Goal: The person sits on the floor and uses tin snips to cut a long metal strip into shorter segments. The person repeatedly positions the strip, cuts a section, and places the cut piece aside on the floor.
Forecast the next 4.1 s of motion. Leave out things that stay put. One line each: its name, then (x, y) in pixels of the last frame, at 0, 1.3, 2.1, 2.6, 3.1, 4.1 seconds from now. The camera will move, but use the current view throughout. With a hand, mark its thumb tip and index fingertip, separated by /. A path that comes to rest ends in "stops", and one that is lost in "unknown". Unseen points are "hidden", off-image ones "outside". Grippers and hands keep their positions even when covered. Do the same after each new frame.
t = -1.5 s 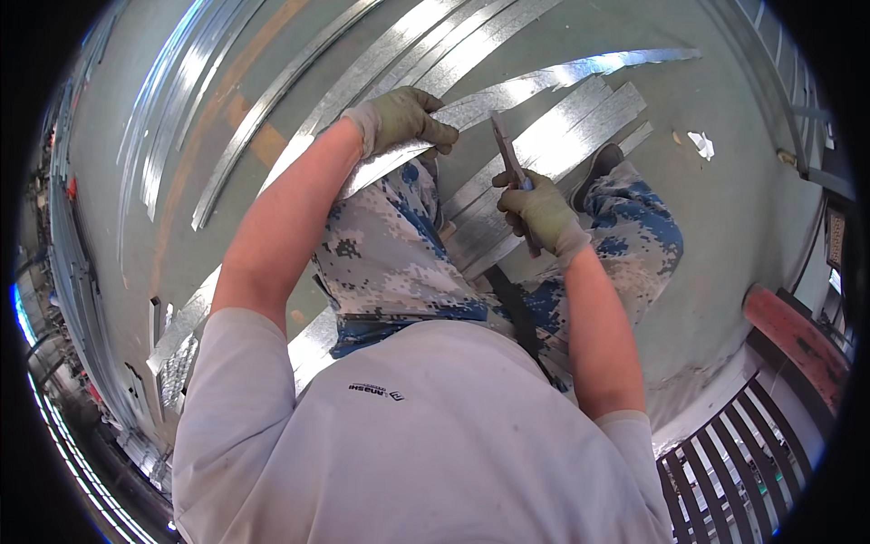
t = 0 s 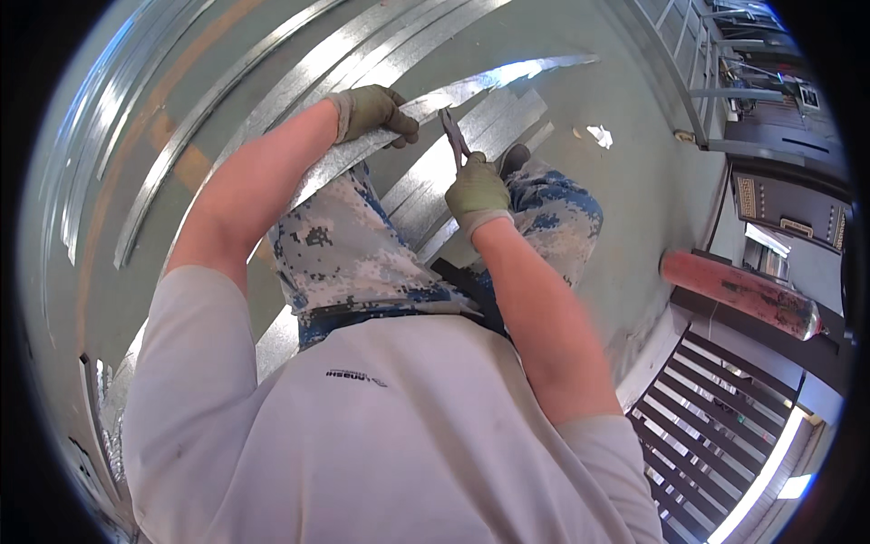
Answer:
long notched metal strip: (427, 106) (417, 111) (416, 111) (413, 112) (404, 116) (428, 85)
red and yellow handled snips: (461, 150) (447, 174) (443, 172) (445, 169) (449, 170) (506, 122)
left hand: (415, 131)/(415, 126) (414, 121)/(399, 118) (413, 121)/(394, 115) (410, 124)/(401, 124) (398, 130)/(387, 129) (383, 118)/(364, 123)
right hand: (461, 180)/(478, 165) (438, 187)/(441, 178) (438, 185)/(439, 181) (438, 180)/(431, 185) (450, 175)/(428, 186) (511, 121)/(480, 124)

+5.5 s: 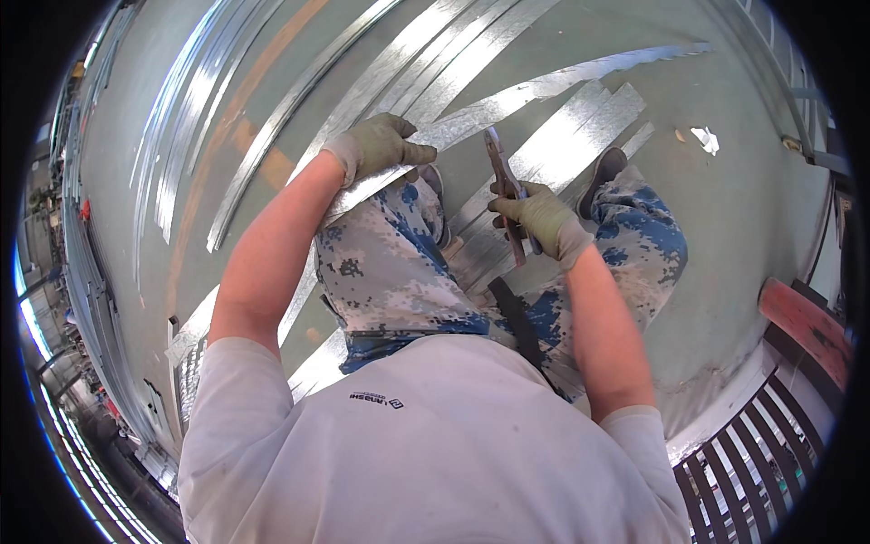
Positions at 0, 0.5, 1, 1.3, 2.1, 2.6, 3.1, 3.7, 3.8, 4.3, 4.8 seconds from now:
red and yellow handled snips: (508, 184) (509, 181) (508, 182) (510, 181) (510, 181) (509, 171) (517, 162) (522, 175) (520, 193) (503, 191) (501, 188)
left hand: (433, 159)/(403, 131) (444, 157)/(414, 135) (461, 153)/(455, 149) (462, 156)/(444, 136) (461, 156)/(455, 147) (466, 151)/(462, 149) (471, 147)/(467, 145) (467, 145)/(466, 143) (466, 143)/(467, 141) (459, 139)/(463, 133) (457, 141)/(453, 129)
right hand: (492, 206)/(493, 197) (497, 201)/(499, 196) (497, 205)/(496, 196) (498, 204)/(498, 195) (498, 201)/(496, 196) (506, 202)/(520, 184) (516, 198)/(534, 181) (518, 206)/(530, 188) (505, 209)/(515, 200) (487, 206)/(492, 201) (492, 203)/(496, 195)

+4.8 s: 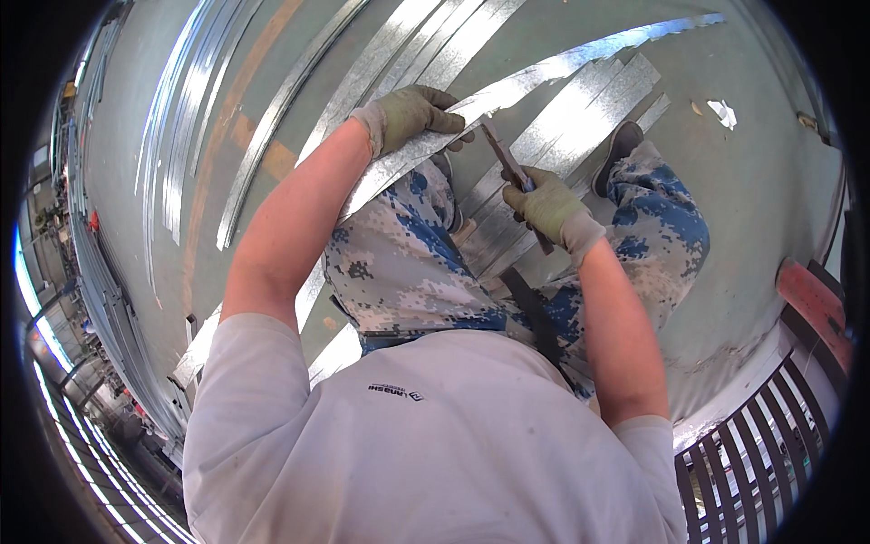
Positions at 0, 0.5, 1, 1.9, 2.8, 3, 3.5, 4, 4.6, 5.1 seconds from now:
long notched metal strip: (472, 109) (469, 110) (468, 113) (464, 114) (467, 107) (452, 111) (458, 98) (447, 125) (440, 130) (435, 132)
red and yellow handled snips: (514, 173) (514, 174) (510, 174) (506, 173) (518, 173) (531, 160) (552, 138) (534, 149) (503, 190) (507, 180)
left hand: (464, 126)/(459, 112) (466, 127)/(459, 111) (471, 128)/(460, 114) (469, 129)/(457, 116) (461, 121)/(451, 111) (432, 139)/(416, 120) (418, 145)/(406, 141) (436, 159)/(417, 139) (440, 157)/(418, 132) (444, 160)/(419, 123)
right hand: (505, 190)/(509, 179) (506, 189)/(508, 178) (503, 191)/(503, 184) (500, 195)/(491, 194) (513, 181)/(489, 189) (533, 165)/(507, 175) (558, 137)/(524, 144) (525, 148)/(513, 152) (491, 201)/(490, 201) (494, 193)/(494, 194)

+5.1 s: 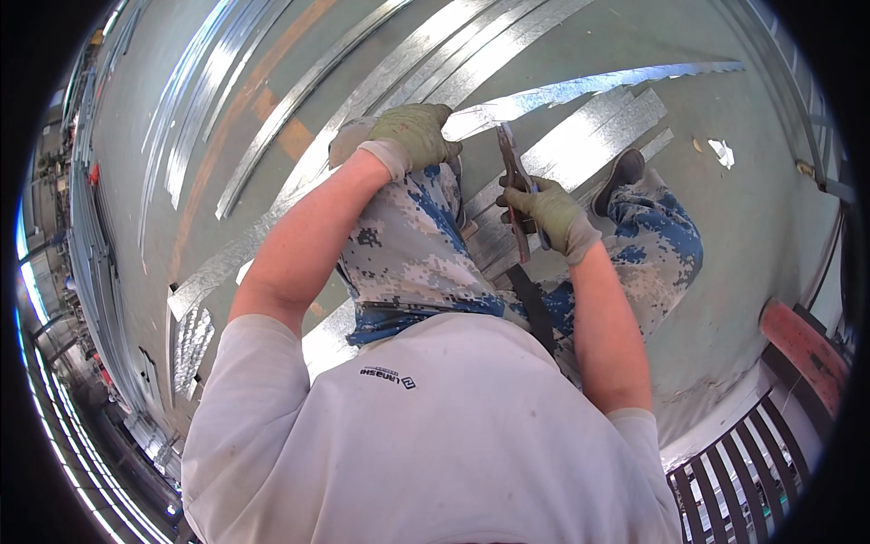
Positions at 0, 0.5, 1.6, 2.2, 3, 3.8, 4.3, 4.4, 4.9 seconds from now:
left hand: (462, 151)/(443, 115) (463, 151)/(443, 114) (470, 139)/(460, 115) (469, 129)/(463, 115) (481, 134)/(472, 120) (466, 145)/(464, 109) (478, 146)/(466, 110) (479, 137)/(466, 111) (472, 125)/(463, 108)
right hand: (503, 189)/(502, 192) (505, 189)/(505, 192) (508, 201)/(503, 187) (520, 195)/(526, 183) (527, 187)/(537, 178) (494, 198)/(499, 195) (491, 195)/(493, 197) stops

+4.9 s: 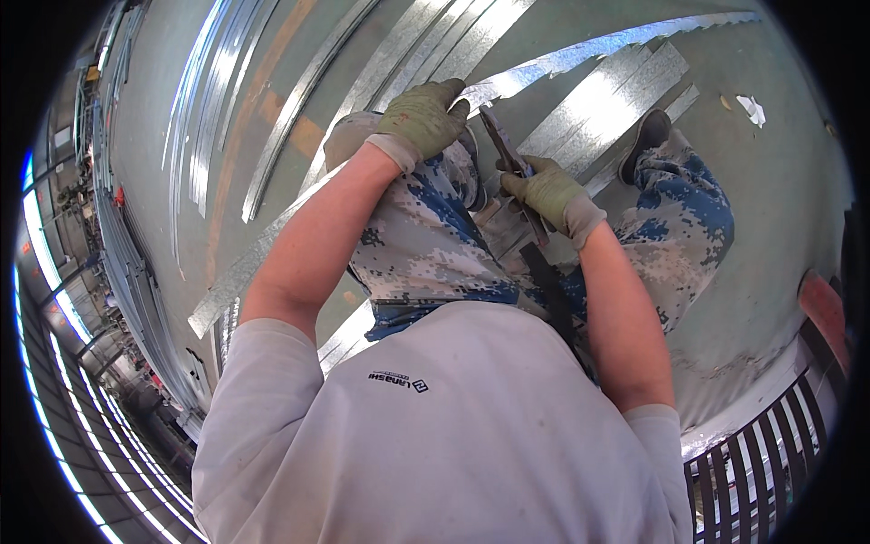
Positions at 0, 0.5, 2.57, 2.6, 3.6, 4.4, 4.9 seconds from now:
red and yellow handled snips: (511, 162) (510, 162) (526, 159) (527, 158) (540, 141) (514, 163) (502, 162)
left hand: (469, 105)/(460, 87) (468, 106)/(461, 86) (465, 105)/(457, 82) (463, 108)/(454, 82) (416, 128)/(417, 89) (457, 115)/(450, 82) (445, 119)/(440, 91)
right hand: (502, 179)/(503, 173) (499, 179)/(501, 175) (521, 164)/(492, 167) (521, 164)/(493, 167) (523, 146)/(517, 150) (502, 183)/(503, 178) (490, 180)/(494, 178)

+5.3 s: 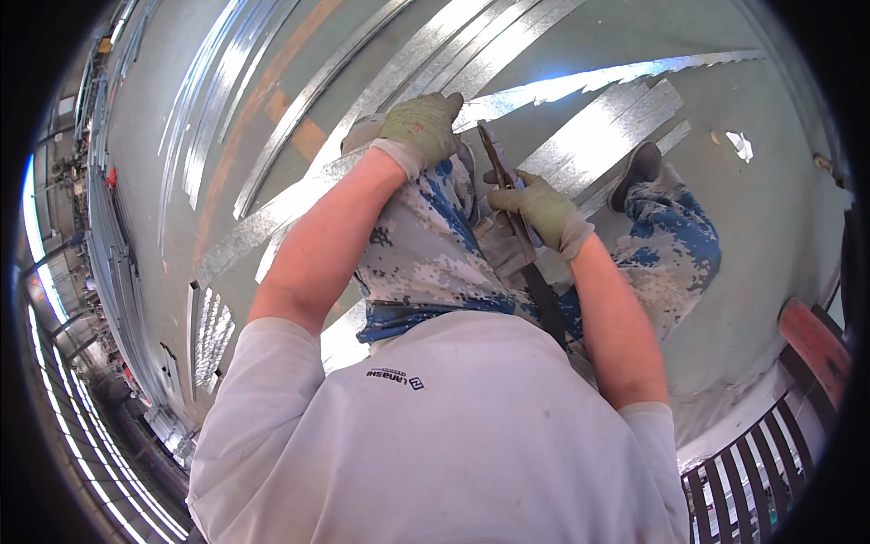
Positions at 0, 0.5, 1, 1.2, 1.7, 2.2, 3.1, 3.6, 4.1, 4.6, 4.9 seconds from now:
red and yellow handled snips: (506, 180) (503, 175) (508, 160) (519, 154) (518, 159) (502, 185) stops
left hand: (454, 134)/(455, 107) (460, 139)/(458, 109) (456, 130)/(462, 113) (460, 125)/(467, 115) (468, 134)/(468, 108) (463, 104)/(469, 94) (460, 107)/(466, 96) (460, 109)/(466, 98) (458, 111)/(461, 99) (467, 99)/(461, 100) (462, 94)/(457, 96)
right hand: (490, 194)/(488, 186) (491, 198)/(491, 192) (510, 198)/(532, 178) (525, 188)/(543, 167) (524, 188)/(537, 174) (486, 197)/(497, 196) (481, 192)/(495, 191) (484, 192)/(499, 181) (486, 196)/(480, 192) (494, 197)/(475, 195) (496, 193)/(473, 194)

